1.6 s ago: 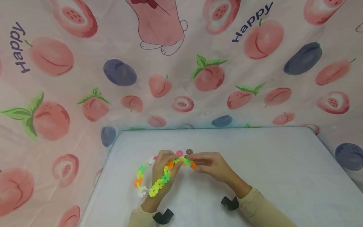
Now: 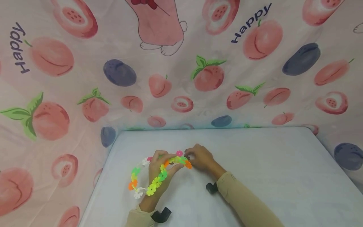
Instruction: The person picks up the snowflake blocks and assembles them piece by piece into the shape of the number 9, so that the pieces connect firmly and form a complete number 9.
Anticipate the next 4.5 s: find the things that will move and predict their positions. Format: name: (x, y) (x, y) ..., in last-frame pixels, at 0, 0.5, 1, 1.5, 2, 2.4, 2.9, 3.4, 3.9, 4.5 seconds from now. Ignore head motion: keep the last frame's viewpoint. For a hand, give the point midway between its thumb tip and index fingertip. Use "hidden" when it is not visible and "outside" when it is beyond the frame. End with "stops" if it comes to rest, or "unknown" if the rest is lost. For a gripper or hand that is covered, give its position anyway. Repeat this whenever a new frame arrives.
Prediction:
multicolored snowflake block chain: (159, 179) (158, 178) (157, 178) (159, 177) (161, 178) (161, 178) (153, 174) stops
brown snowflake block: (188, 158) (191, 155) (188, 160) (189, 163) (188, 163) (188, 162) (187, 164) (189, 168) stops
left hand: (182, 160) (180, 159) (177, 158) (175, 156) (175, 155) (175, 155) (175, 155) (177, 157) stops

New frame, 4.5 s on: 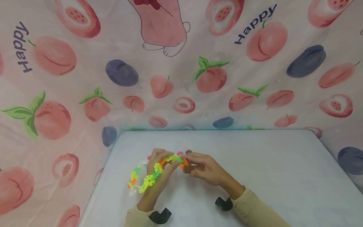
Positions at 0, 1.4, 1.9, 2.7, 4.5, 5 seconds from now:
multicolored snowflake block chain: (154, 175) (150, 176) (152, 177) (152, 175) (154, 172) (149, 170)
brown snowflake block: (188, 169) (187, 167) (188, 168) (188, 167) hidden (183, 163)
brown snowflake block: (188, 152) (188, 153) (189, 152) (193, 153) (189, 162) (188, 166)
right hand: (185, 165) (190, 153) (187, 153) (192, 158) (191, 162) (185, 165)

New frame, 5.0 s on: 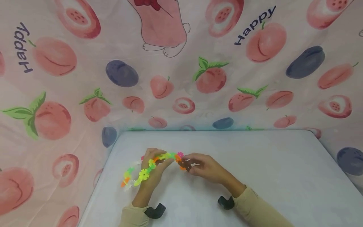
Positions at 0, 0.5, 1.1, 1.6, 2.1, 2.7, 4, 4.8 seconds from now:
brown snowflake block: (183, 163) (185, 167) (185, 169) (187, 167) (187, 169) (188, 176) (189, 174) (181, 170)
brown snowflake block: (188, 166) (188, 172) (189, 173) (191, 172) (190, 173) (193, 181) (192, 180) (186, 175)
left hand: (172, 155) (174, 157) (176, 157) (178, 157) (178, 157) (181, 162) (181, 163) (171, 160)
right hand: (185, 165) (184, 169) (187, 172) (188, 171) (187, 172) (185, 183) (186, 183) (190, 165)

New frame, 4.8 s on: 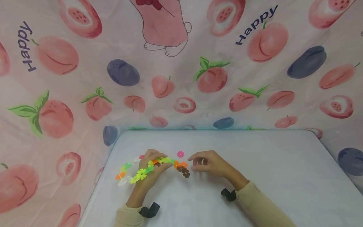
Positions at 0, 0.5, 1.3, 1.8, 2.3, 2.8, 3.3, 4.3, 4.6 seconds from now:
multicolored snowflake block chain: (147, 170) (144, 170) (146, 170) (146, 169) (146, 170) (146, 171) (147, 172) (149, 175) (148, 178)
brown snowflake block: (181, 170) (180, 167) (182, 165) (181, 161) (178, 155) (178, 155) (179, 154) stops
brown snowflake block: (186, 174) (184, 171) (187, 170) (186, 165) (183, 158) (183, 157) (184, 156) (187, 154) (187, 155)
orange snowflake block: (184, 165) (184, 165) (187, 164) (190, 164) (191, 161) (190, 160) (191, 160) (193, 158) (193, 158)
left hand: (171, 159) (169, 157) (169, 155) (165, 152) (161, 149) (160, 149) (161, 149) (164, 151) (164, 153)
right hand: (191, 165) (186, 165) (187, 166) (191, 163) (192, 159) (191, 159) stops

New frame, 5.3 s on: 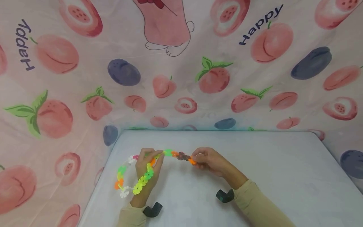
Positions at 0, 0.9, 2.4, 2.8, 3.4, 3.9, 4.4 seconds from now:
multicolored snowflake block chain: (147, 176) (141, 173) (144, 168) (143, 169) stops
brown snowflake block: (181, 156) (174, 156) (175, 157) (174, 154) stops
brown snowflake block: (187, 158) (179, 158) (180, 160) (180, 156) stops
orange snowflake block: (193, 161) (186, 161) (186, 162) (185, 159) (186, 155) stops
pink snowflake block: hidden (182, 154) (191, 157) stops
left hand: (163, 152) (157, 150) stops
right hand: (193, 158) (185, 155) (191, 158) (195, 161) (194, 158) stops

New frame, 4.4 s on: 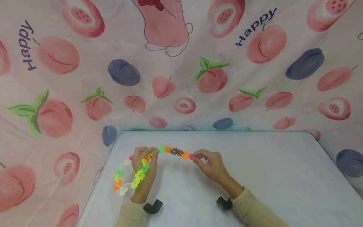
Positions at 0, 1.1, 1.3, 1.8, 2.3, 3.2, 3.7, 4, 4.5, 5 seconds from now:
multicolored snowflake block chain: (143, 171) (145, 172) (145, 171) (144, 167) (157, 165) (192, 169) (194, 169) (194, 164) (197, 163) (203, 164)
brown snowflake block: (175, 151) (179, 154) (179, 155) (180, 160) (194, 175) (219, 205) (217, 206) (209, 201) (196, 189) (199, 187)
brown snowflake block: (180, 153) (185, 155) (185, 157) (185, 163) (198, 181) (221, 214) (217, 214) (209, 208) (192, 192) (196, 190)
orange snowflake block: (186, 155) (191, 156) (191, 159) (191, 167) (202, 188) (221, 222) (216, 222) (207, 218) (183, 197) (187, 199)
pink snowflake block: (192, 156) (197, 155) (198, 159) (197, 170) (208, 195) hidden hidden hidden hidden (181, 201)
left hand: (158, 148) (162, 151) (162, 149) (165, 150) (182, 158) (216, 178) (216, 176) (211, 166) (205, 169) (205, 186)
right hand: (192, 158) (195, 158) (195, 161) (199, 168) (201, 157) (194, 149) (196, 152) (200, 148) (207, 144) (214, 144)

